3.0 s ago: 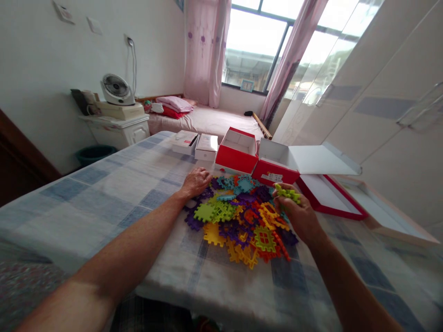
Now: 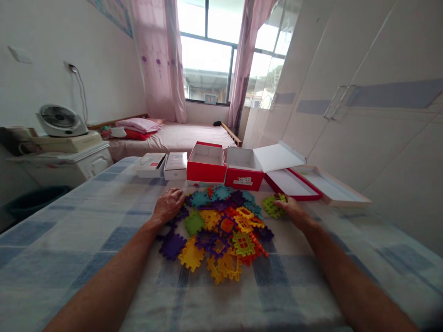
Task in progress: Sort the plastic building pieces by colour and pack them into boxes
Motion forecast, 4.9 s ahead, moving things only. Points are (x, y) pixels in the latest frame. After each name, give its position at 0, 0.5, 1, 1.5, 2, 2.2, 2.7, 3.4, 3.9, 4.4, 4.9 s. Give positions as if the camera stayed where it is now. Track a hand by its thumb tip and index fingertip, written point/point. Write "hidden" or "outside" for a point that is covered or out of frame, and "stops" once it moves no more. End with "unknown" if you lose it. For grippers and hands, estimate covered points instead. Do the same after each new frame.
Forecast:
bunch of lime green building pieces: (248, 205) (269, 213) stops
lime green window piece: (243, 243) (243, 243) (243, 243) (243, 243) (243, 243) (243, 243) (243, 243) (243, 243) (241, 242) (242, 220) (271, 208)
small lime green building piece: hidden hidden hidden (192, 209) (201, 205) (209, 198) (282, 197) hidden hidden hidden hidden

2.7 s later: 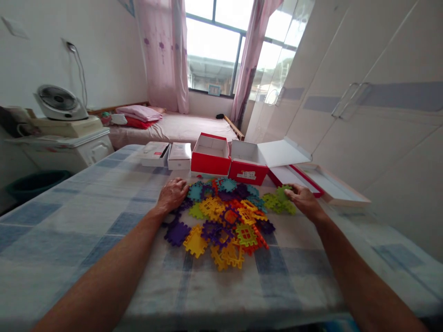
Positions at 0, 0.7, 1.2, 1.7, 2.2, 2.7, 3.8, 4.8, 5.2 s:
lime green window piece: (246, 234) (246, 234) (244, 232) (245, 212) (274, 202) hidden hidden hidden hidden
right hand: (285, 190)/(282, 187) (279, 202)/(273, 199) (245, 248)/(240, 231) (253, 216)/(249, 214) (277, 200)/(274, 200) (227, 211)/(219, 207) (204, 213)/(199, 207) (190, 218)/(188, 199) (188, 217)/(194, 198)

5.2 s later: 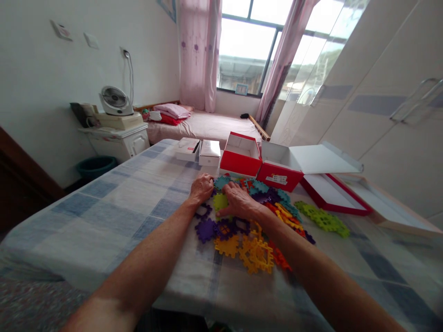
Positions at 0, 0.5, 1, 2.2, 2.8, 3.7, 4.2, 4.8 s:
lime green solid square piece: (220, 202) (226, 202) (239, 180) (325, 210) hidden hidden hidden hidden
lime green frame piece: hidden (221, 220) (220, 197) hidden hidden hidden hidden hidden
right hand: (216, 212)/(222, 195) (228, 200)/(231, 204) (241, 181)/(241, 185) (331, 208)/(328, 202) (258, 223)/(258, 209) (242, 201)/(239, 205) (240, 190)/(237, 191) (250, 187)/(246, 186)

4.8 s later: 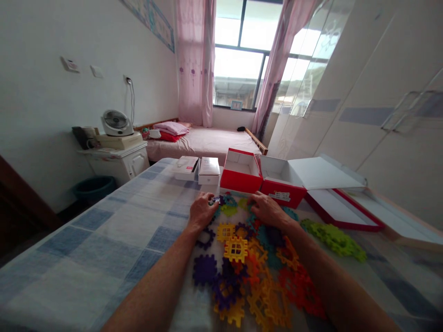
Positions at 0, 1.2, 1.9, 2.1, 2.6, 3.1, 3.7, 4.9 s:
small lime green toothed piece: hidden (219, 204) (217, 195) (217, 194) (216, 195) (216, 194) (216, 194) hidden
left hand: (218, 201)/(215, 198) (220, 204)/(216, 194) (211, 195)/(213, 197) (210, 194)/(212, 197) (208, 193)/(211, 197) (208, 192)/(210, 195) stops
right hand: (253, 207)/(248, 206) (233, 207)/(233, 206) (230, 213)/(226, 206) (229, 214)/(225, 207) (228, 217)/(224, 208) (225, 212)/(224, 214) (224, 206)/(223, 205) (313, 223)/(302, 211)

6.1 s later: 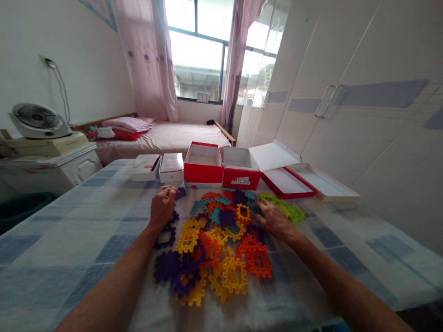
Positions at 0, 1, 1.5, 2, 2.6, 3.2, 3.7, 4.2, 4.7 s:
bunch of teal building pieces: hidden hidden (254, 195) (255, 209) (253, 209) (230, 201) (224, 203) (263, 189) (323, 208)
teal toothed piece: hidden hidden hidden hidden (181, 191) (163, 208) stops
left hand: (174, 190)/(180, 194) (174, 189)/(180, 195) (176, 190)/(180, 195) (176, 190)/(181, 196) (179, 191)/(182, 196) (205, 212)/(206, 200) (198, 205)/(202, 200) (195, 203)/(198, 200) (195, 203)/(196, 199)
right hand: (256, 212)/(254, 204) (256, 212)/(247, 196) (259, 197)/(253, 194) (257, 211)/(257, 210) (257, 211)/(246, 201) (232, 201)/(225, 190) (227, 202)/(219, 194) (265, 188)/(260, 180) (319, 202)/(319, 197)

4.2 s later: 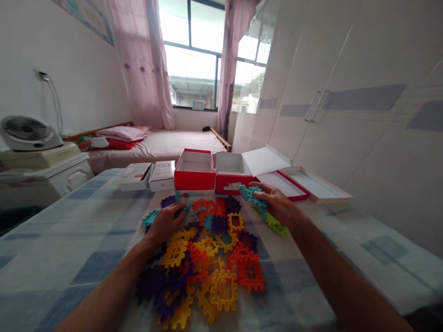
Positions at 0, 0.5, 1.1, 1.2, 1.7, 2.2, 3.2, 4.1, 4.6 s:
bunch of teal building pieces: (253, 196) (318, 212) (307, 216) stops
small bunch of teal building pieces: hidden hidden hidden hidden (223, 194) (215, 223) (212, 227) (215, 216) (209, 206)
left hand: (186, 212)/(190, 208) (186, 212)/(188, 208) (185, 209)/(188, 205) (184, 209)/(187, 203) (185, 210)/(189, 202) (187, 213)/(190, 202) (196, 221)/(202, 212) (190, 208)/(195, 202) (197, 204)/(202, 205)
right hand: (255, 194)/(251, 186) (313, 207)/(313, 201) (253, 199)/(248, 192) (235, 200)/(229, 193) (225, 193)/(220, 193) (220, 213)/(217, 216) (216, 223)/(213, 218) (215, 215)/(211, 207) (210, 207)/(208, 197)

